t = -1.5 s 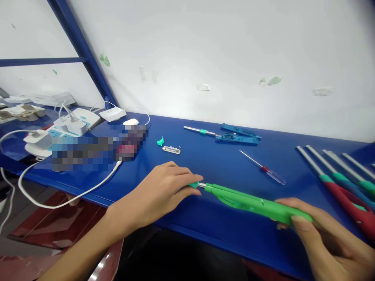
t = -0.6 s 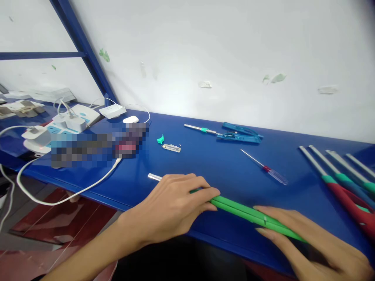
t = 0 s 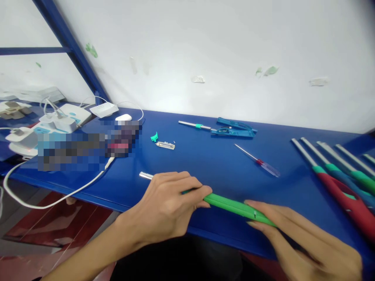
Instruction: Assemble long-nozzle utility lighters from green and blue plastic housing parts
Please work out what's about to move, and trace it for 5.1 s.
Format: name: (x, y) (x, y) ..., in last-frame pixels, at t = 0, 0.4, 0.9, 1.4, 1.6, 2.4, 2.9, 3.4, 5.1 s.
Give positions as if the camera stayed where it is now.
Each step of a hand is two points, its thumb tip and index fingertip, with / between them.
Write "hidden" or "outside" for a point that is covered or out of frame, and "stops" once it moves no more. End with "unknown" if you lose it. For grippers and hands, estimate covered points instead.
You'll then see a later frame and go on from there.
green utility lighter: (223, 203) (223, 204) (229, 197) (226, 203) (224, 204) (225, 199) (292, 177) (279, 177) (203, 178)
left hand: (206, 198)/(214, 194) (209, 200)/(219, 200) (208, 200)/(215, 172) (201, 191)/(210, 189) (201, 196)/(209, 188) (196, 189)/(216, 185) (200, 182)/(215, 182) (205, 189)/(217, 192) (193, 162)/(215, 157)
right hand: (261, 222)/(253, 211) (258, 220)/(247, 209) (250, 214)/(242, 202) (252, 218)/(243, 207) (252, 219)/(243, 209) (250, 216)/(242, 205) (303, 207)/(284, 184) (274, 202)/(267, 181) (210, 184)/(198, 197)

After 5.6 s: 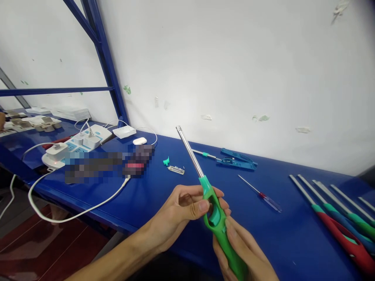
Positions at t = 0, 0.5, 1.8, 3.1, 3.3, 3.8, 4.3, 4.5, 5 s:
green utility lighter: (214, 211) (219, 211) (324, 224) (312, 218) stops
blue housing half: (236, 164) (236, 164) (236, 164) (208, 181) (213, 184) (212, 184) (220, 202) (225, 210) (224, 205)
left hand: (215, 204)/(227, 198) (216, 203)/(228, 195) (200, 200)/(202, 206) (194, 195)/(197, 195) (191, 196)/(196, 194) (192, 197)/(200, 190) (203, 206)/(218, 198) (204, 210)/(219, 208) (203, 208)/(221, 207)
right hand: (226, 224)/(209, 209) (225, 220)/(204, 211) (285, 197)/(286, 192) (209, 187)/(209, 180) (223, 164)/(224, 161) (215, 167)/(214, 159) (218, 165)/(217, 157) (231, 161)/(232, 152) (233, 162)/(234, 155)

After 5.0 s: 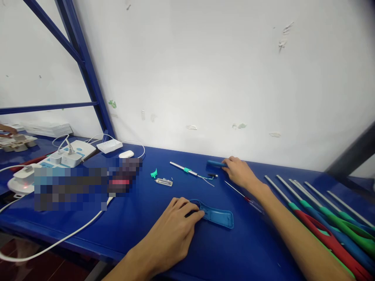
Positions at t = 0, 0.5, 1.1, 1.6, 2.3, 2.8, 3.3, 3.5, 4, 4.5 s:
blue housing half: (219, 165) (198, 194) (174, 230) (171, 223) (190, 232) (211, 249) (212, 247) stops
metal nozzle with wired igniter: (186, 169) (186, 169) (186, 169) (186, 169) (185, 171) (183, 173) (183, 173) (186, 167) (179, 174) (171, 190)
left hand: (191, 221)/(209, 216) (170, 182)/(175, 177) (178, 189)/(176, 184) (167, 187)/(163, 190) (174, 197)/(174, 203) (187, 217)/(190, 222) (185, 208)/(189, 215) (184, 206)/(188, 213) (168, 193)/(174, 178) (170, 191)/(176, 186)
right hand: (220, 169)/(221, 162) (203, 179)/(192, 183) (187, 186)/(179, 188) (202, 222)/(194, 211) (206, 179)/(208, 181) (204, 180)/(206, 185) (202, 178)/(204, 183) (206, 171)/(207, 175) (204, 167)/(205, 174) (196, 177)/(199, 186)

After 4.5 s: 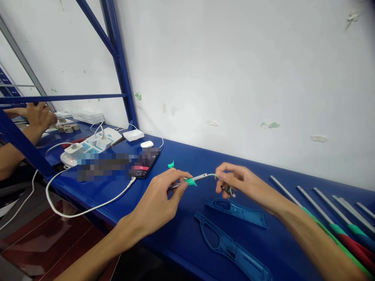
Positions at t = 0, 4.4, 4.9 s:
metal nozzle with wired igniter: (191, 181) (188, 194) (194, 197)
left hand: (188, 183)/(194, 179) (194, 213)/(201, 224) (192, 216)/(202, 225)

